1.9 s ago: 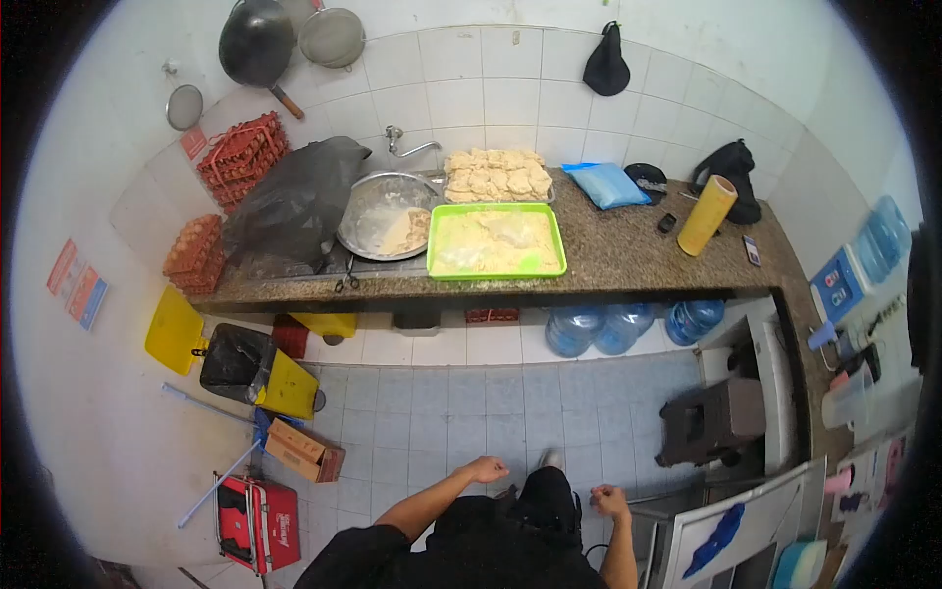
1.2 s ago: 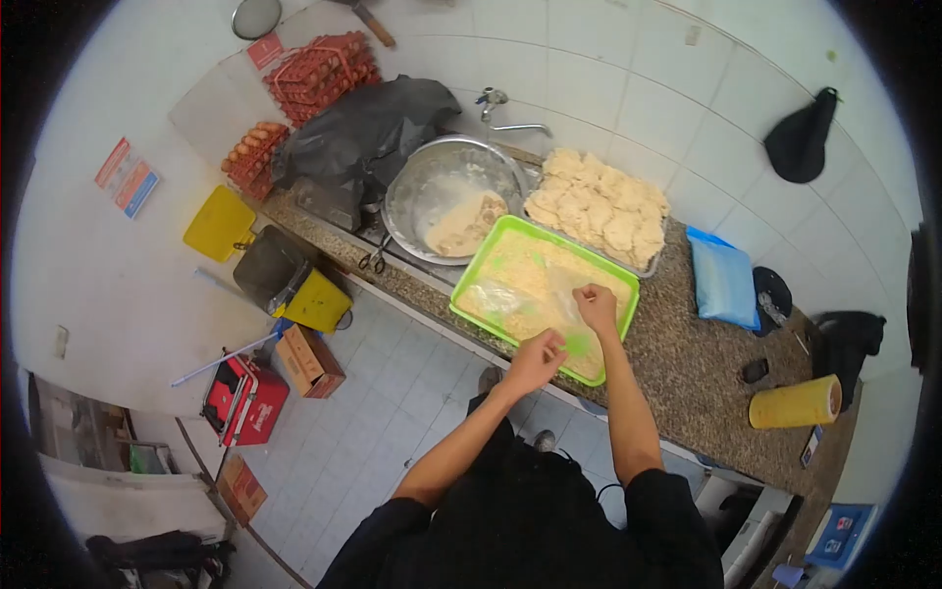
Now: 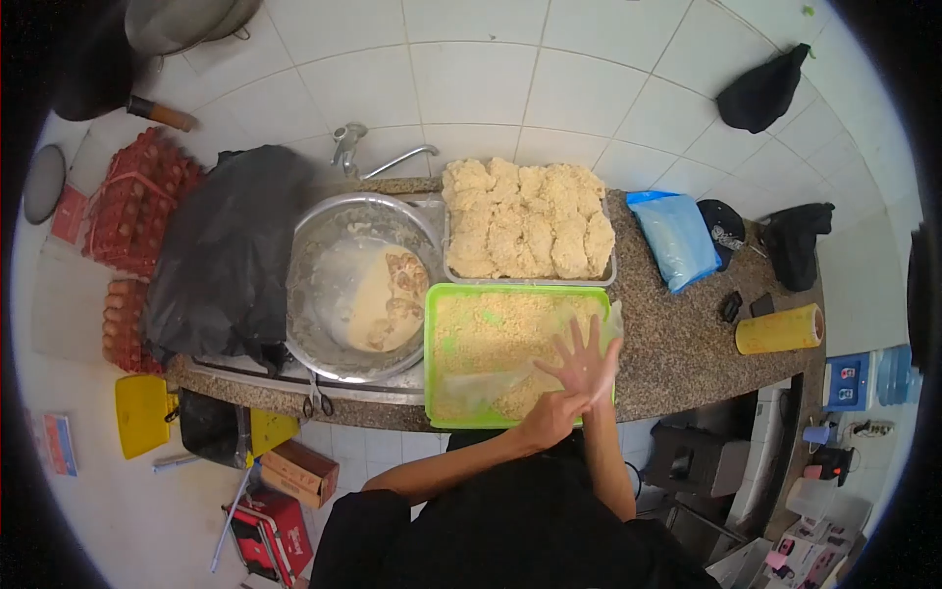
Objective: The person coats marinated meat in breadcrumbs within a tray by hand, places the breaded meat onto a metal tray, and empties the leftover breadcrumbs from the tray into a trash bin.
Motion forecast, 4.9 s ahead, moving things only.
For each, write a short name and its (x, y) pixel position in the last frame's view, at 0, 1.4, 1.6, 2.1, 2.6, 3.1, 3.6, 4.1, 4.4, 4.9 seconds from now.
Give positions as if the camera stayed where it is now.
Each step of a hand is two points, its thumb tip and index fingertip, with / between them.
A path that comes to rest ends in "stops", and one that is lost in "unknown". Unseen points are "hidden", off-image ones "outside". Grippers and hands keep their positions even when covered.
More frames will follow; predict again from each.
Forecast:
left hand: (586, 410)/(586, 407) (511, 351)/(508, 358) (506, 347)/(507, 353) (554, 388)/(551, 384) (548, 354)/(555, 352) (636, 352)/(633, 346) (579, 347)/(593, 332) (608, 361)/(593, 326) (613, 357)/(613, 315) (544, 355)/(520, 335)
right hand: (621, 340)/(588, 316) (564, 353)/(558, 358) (570, 350)/(561, 363) (549, 384)/(542, 380) (562, 375)/(560, 375) (641, 377)/(636, 374) (650, 371)/(634, 358) (637, 374)/(631, 375) (639, 369)/(635, 362) (650, 399)/(647, 386)

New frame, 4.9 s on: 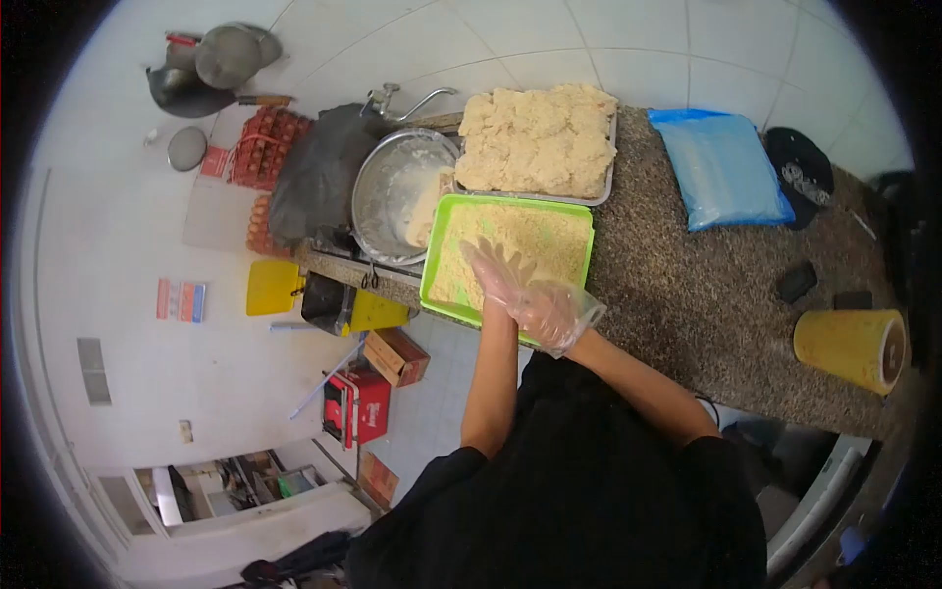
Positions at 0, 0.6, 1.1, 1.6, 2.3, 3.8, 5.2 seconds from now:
battered meat piece: hidden hidden (442, 235) (420, 241) (435, 242) hidden (465, 241)
battered meat piece: hidden hidden hidden hidden hidden (453, 211) (519, 249)
left hand: (459, 250)/(482, 239) (432, 268)/(425, 260) (389, 274)/(377, 273) (402, 275)/(387, 269) (403, 273)/(389, 268) (406, 274)/(392, 269) (502, 273)/(508, 268)
right hand: (508, 312)/(499, 292) (456, 265)/(464, 259) (430, 230)/(436, 220) (407, 235)/(418, 226) (431, 234)/(436, 230) (444, 211)/(448, 202) (512, 285)/(520, 289)

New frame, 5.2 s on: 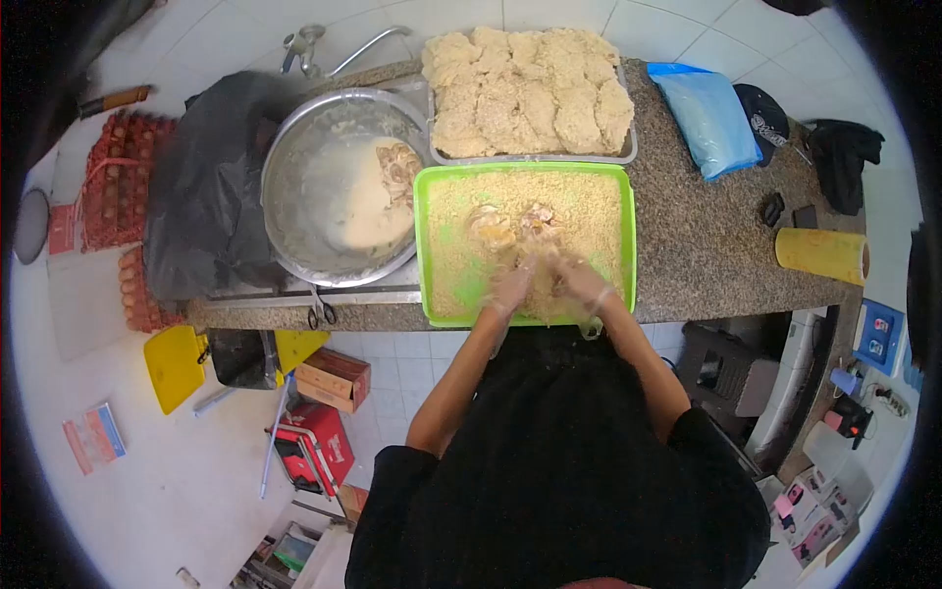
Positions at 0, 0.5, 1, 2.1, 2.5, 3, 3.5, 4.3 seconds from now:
battered meat piece: (540, 222) (553, 253) (545, 268) (572, 228) stops
left hand: (536, 255)/(523, 246) (523, 270)/(511, 264) (538, 257)/(533, 252) (554, 278)/(540, 275) (503, 220)/(476, 211) (498, 253)/(477, 236) (514, 253)/(509, 250) (505, 213)/(485, 185)
right hand: (547, 267)/(547, 267) (562, 275)/(561, 255) (549, 274)/(552, 251) (564, 277)/(574, 263) (544, 210)/(555, 181) (585, 235)/(590, 211) (543, 250)/(539, 248) (524, 209)/(531, 190)

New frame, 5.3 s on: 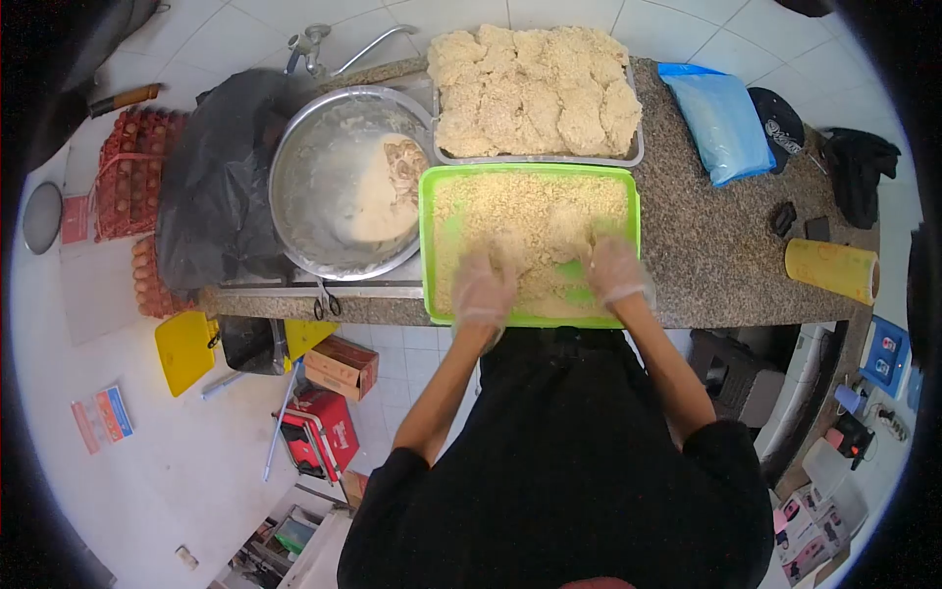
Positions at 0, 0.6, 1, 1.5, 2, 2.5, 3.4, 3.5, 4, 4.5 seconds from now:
left hand: (509, 263)/(486, 254) (521, 235)/(512, 221) (522, 231)/(507, 199) (528, 275)/(530, 244) (528, 219)/(509, 187) (533, 270)/(532, 273) (532, 248)/(516, 211) (534, 229)/(518, 193) (513, 225)/(495, 196) (497, 263)/(480, 267)
right hand: (580, 247)/(594, 243) (582, 229)/(585, 212) (566, 225)/(574, 200) (540, 274)/(533, 244) (542, 214)/(546, 192) (543, 277)/(543, 271) (535, 238)/(546, 210) (538, 234)/(549, 206) (553, 215)/(564, 189) (586, 260)/(595, 259)

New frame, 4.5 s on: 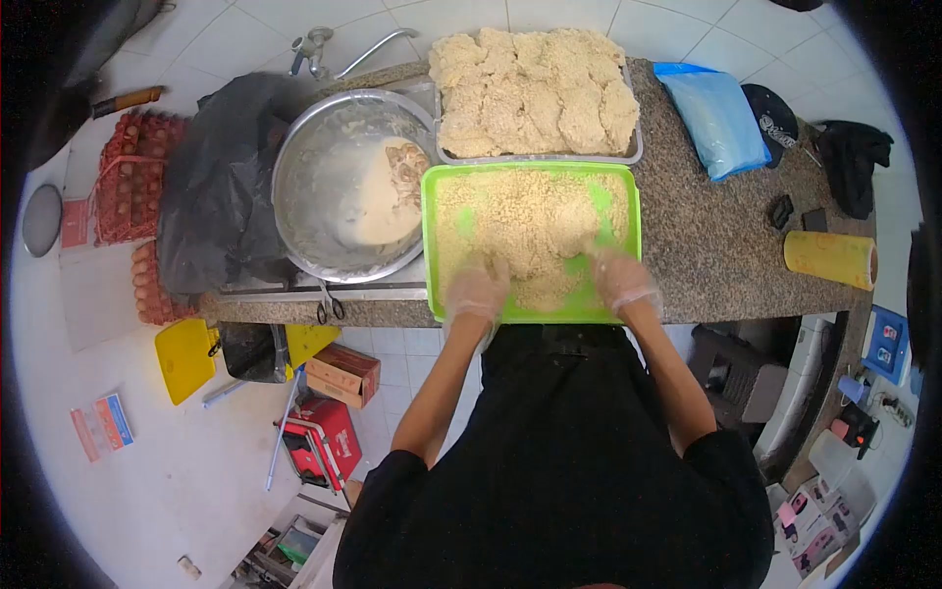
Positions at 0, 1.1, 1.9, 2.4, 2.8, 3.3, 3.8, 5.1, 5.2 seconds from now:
left hand: (502, 260)/(485, 266) (477, 208)/(481, 197) (537, 244)/(513, 228) (537, 237)/(515, 206) (539, 231)/(515, 193) (518, 271)/(522, 250) (513, 237)/(517, 220) (484, 198)/(456, 181) (488, 189)/(469, 175)
right hand: (590, 257)/(599, 255) (495, 242)/(485, 221) (545, 237)/(549, 211) (544, 238)/(549, 207) (550, 225)/(550, 200) (580, 248)/(567, 230) (563, 249)/(552, 227) (519, 212)/(523, 188) (502, 205)/(506, 185)

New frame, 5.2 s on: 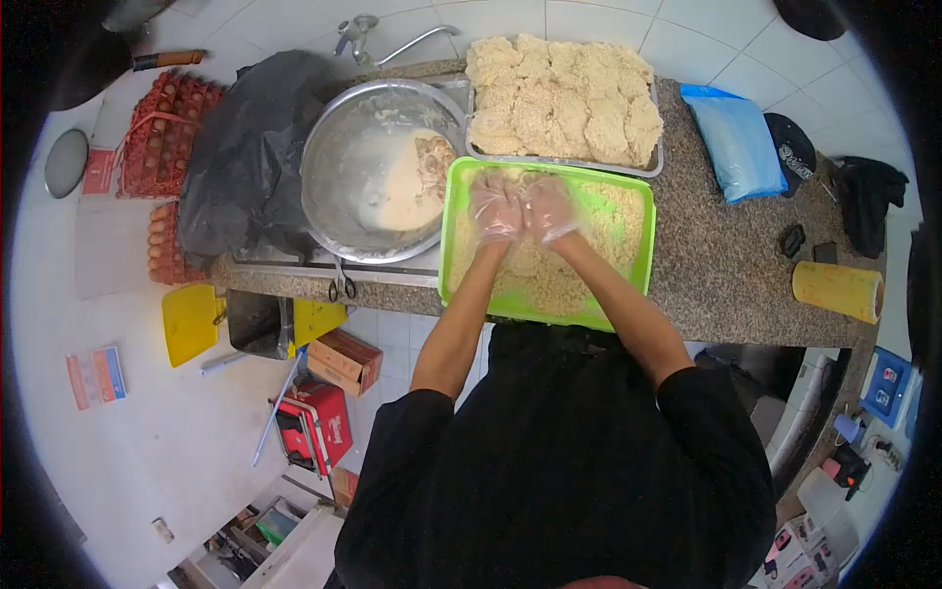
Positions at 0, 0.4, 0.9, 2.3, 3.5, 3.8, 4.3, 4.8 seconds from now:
left hand: (511, 186)/(494, 171) (536, 268)/(541, 249) (528, 222)/(504, 193) (547, 220)/(532, 194) (540, 224)/(520, 187) (534, 224)/(510, 194) (554, 270)/(540, 277) (532, 236)/(519, 211)
right hand: (523, 203)/(528, 185) (562, 266)/(555, 240) (557, 215)/(564, 195) (546, 222)/(543, 194) (548, 228)/(553, 204) (565, 230)/(566, 204) (565, 265)/(558, 269) (557, 236)/(560, 209)

